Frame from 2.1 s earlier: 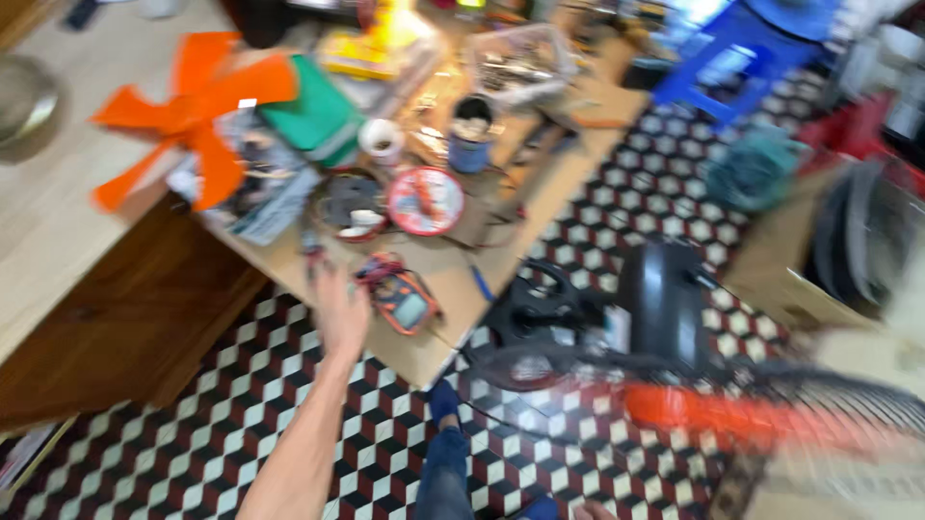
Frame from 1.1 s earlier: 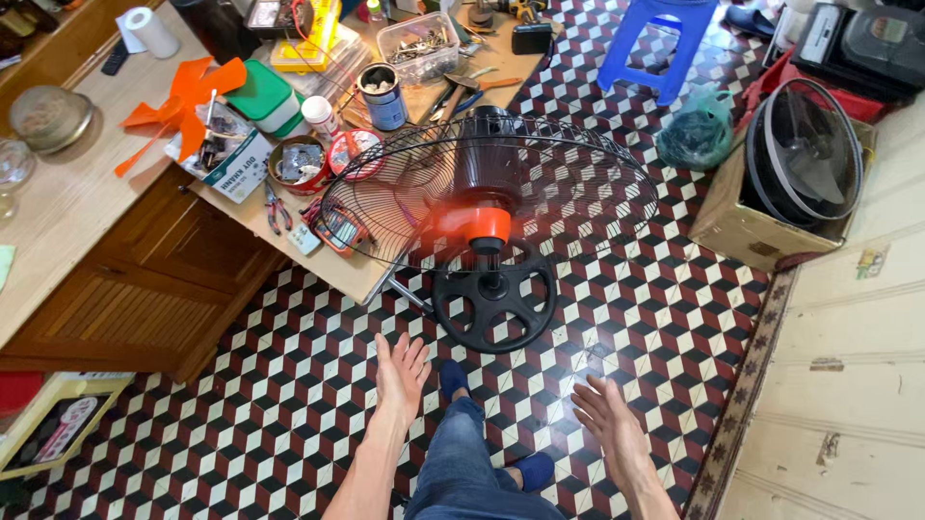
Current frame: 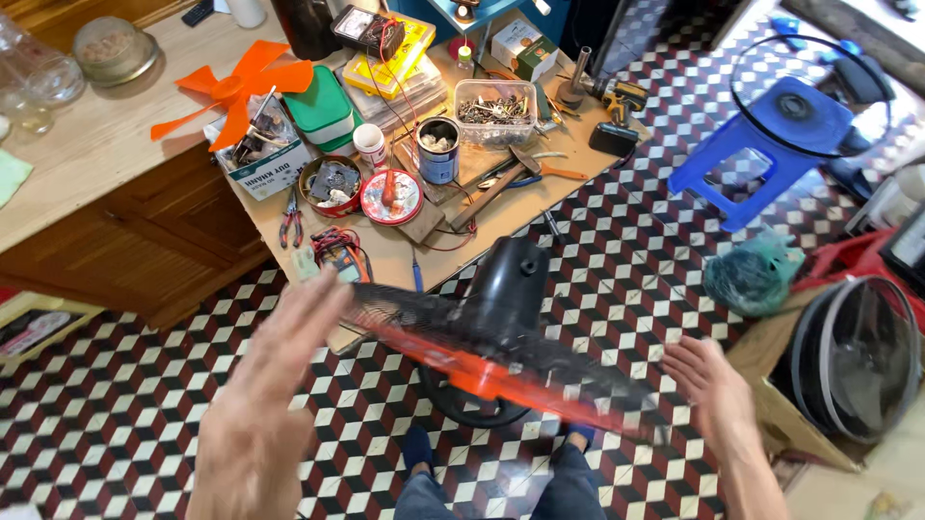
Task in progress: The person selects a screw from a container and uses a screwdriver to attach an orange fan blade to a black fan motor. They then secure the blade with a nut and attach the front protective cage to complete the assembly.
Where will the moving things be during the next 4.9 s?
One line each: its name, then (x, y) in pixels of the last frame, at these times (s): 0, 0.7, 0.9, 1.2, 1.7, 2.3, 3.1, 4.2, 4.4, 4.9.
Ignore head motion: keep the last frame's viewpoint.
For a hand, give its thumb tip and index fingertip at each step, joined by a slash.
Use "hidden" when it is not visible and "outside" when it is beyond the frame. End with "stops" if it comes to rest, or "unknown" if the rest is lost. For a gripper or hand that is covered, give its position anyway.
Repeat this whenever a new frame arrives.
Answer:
left hand: (283, 401)/(324, 296) (553, 356)/(498, 304) (543, 359)/(479, 321) (526, 407)/(456, 404) (569, 417)/(516, 430) (626, 373)/(589, 372) (746, 239)/(743, 220) (744, 67)/(739, 58) (714, 81)/(706, 78) (819, 33)/(824, 17)
right hand: (708, 343)/(678, 342) (529, 257)/(514, 270) (507, 265)/(501, 273) (489, 274)/(498, 288) (490, 285)/(498, 288) (499, 262)/(504, 274) (730, 235)/(712, 246) (817, 118)/(804, 130) (807, 115)/(800, 128) (827, 99)/(828, 102)

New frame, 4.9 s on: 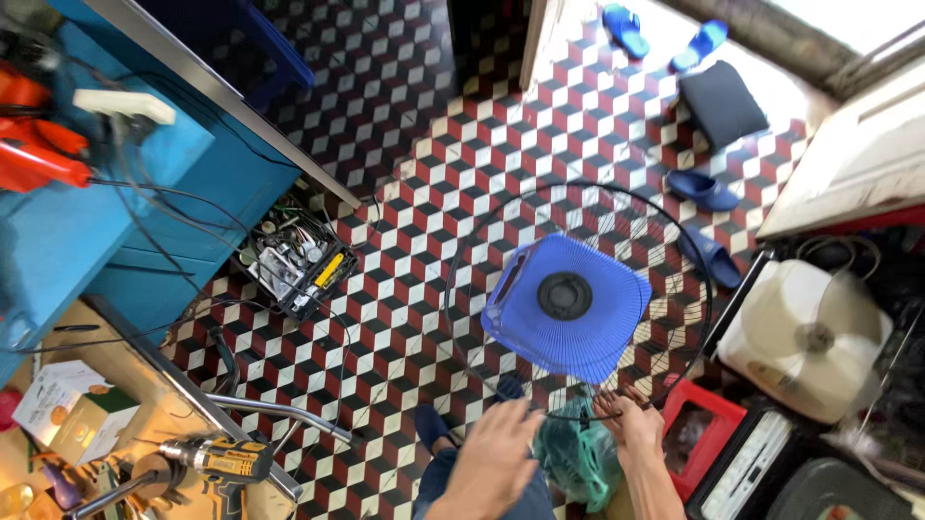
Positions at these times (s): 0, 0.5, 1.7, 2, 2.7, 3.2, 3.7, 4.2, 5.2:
black wire front fan cage: (565, 295) (492, 286) (185, 444) (173, 448) (184, 454) (192, 457) (202, 454) (208, 457) (209, 487)
left hand: (525, 469)/(530, 421) (526, 400)/(514, 394) outside outside outside outside outside outside outside
right hand: (616, 402)/(625, 387) (613, 263)/(584, 283) outside outside outside outside outside outside outside

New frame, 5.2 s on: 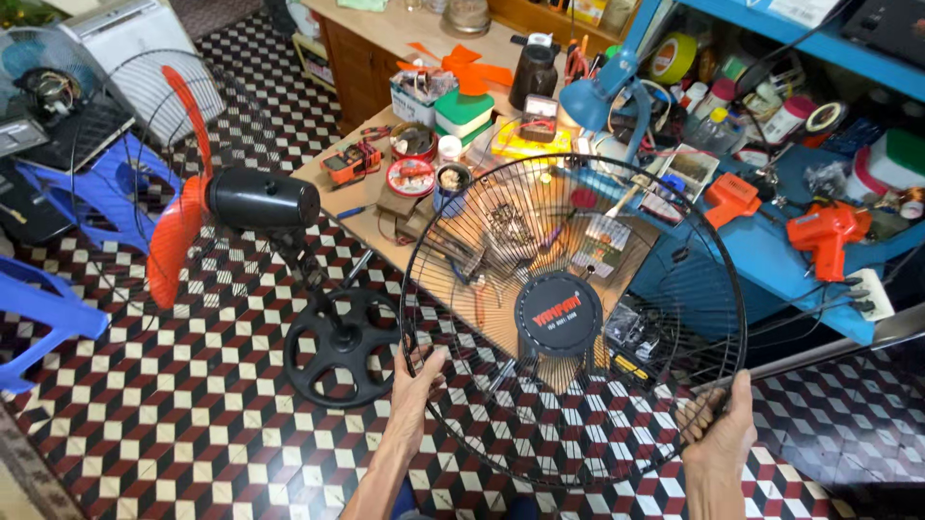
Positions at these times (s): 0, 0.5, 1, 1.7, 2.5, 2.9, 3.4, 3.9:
black wire front fan cage: (558, 313) (530, 277) (469, 268) (481, 316) (505, 263) (497, 252) (495, 251) (523, 279)
left hand: (441, 355)/(424, 341) (498, 378)/(455, 334) (505, 419)/(431, 359) (375, 394)/(369, 366) (396, 313)/(403, 311) (407, 317)/(416, 318) (413, 322)/(413, 320) (429, 321)/(420, 318)
right hand: (751, 375)/(723, 412) (726, 323)/(704, 357) (480, 308)/(476, 314) (612, 311)/(621, 307) (627, 250)/(626, 247) (598, 213)/(596, 214) (599, 228)/(596, 224) (647, 279)/(627, 286)

